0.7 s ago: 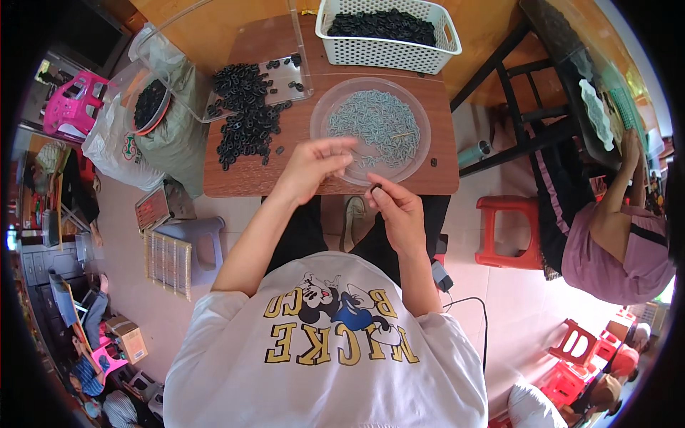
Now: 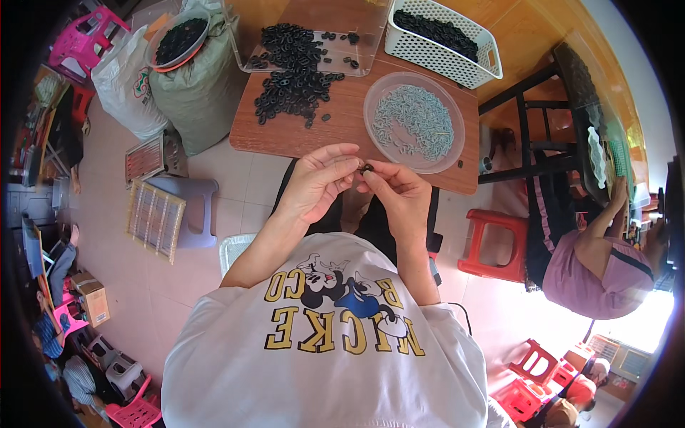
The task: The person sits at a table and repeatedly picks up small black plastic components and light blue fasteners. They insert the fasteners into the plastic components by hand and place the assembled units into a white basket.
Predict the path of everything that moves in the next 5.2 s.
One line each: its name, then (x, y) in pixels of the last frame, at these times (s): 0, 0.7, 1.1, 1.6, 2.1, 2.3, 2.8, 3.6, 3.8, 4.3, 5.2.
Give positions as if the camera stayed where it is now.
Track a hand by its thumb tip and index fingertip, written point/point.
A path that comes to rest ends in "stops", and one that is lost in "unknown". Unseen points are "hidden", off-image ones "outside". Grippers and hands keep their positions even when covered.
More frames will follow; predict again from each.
small black oval plastic component: (367, 168) (357, 174) (370, 168) (365, 165) (369, 146) (373, 151) (373, 153) (370, 137) (368, 138) (367, 138) (358, 148)
small light blue fastener: (361, 169) (354, 176) (366, 168) (360, 165) (364, 147) (368, 152) (368, 153) hidden hidden hidden hidden
left hand: (349, 162)/(354, 150) (345, 174)/(348, 163) (315, 100)/(319, 91) (324, 110)/(328, 103) (321, 114)/(322, 109) (310, 105)/(310, 100) (317, 95)/(318, 88) (353, 132)/(356, 121) (353, 136)/(356, 126) (345, 139)/(348, 128) (345, 140)/(347, 134)
right hand: (369, 176)/(369, 163) (360, 184)/(358, 175) (372, 174)/(370, 166) (367, 170)/(365, 162) (371, 150)/(369, 145) (374, 156)/(372, 150) (374, 157)/(372, 151) (376, 139)/(372, 132) (373, 141)/(370, 133) (375, 141)/(373, 134) (364, 148)/(364, 146)

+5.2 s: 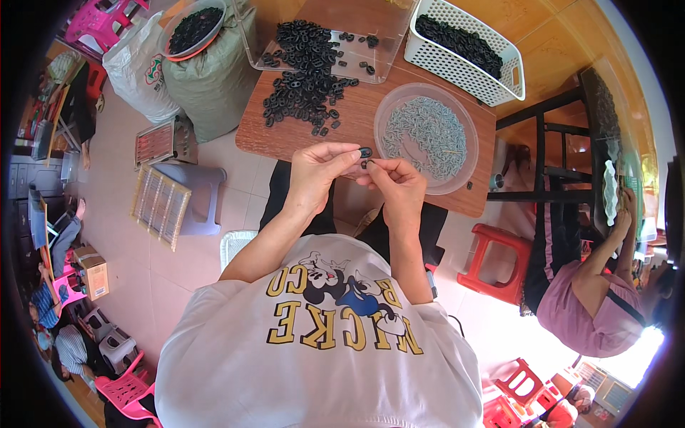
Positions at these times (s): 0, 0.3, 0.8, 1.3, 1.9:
left hand: (352, 155)/(355, 148) (356, 157)/(359, 148) (352, 160)/(355, 152) (357, 172)/(359, 154) (355, 176)/(361, 158)
right hand: (371, 165)/(371, 163) (371, 165)/(370, 161) (368, 167)/(371, 149) (369, 168)/(369, 149) (369, 173)/(367, 156)

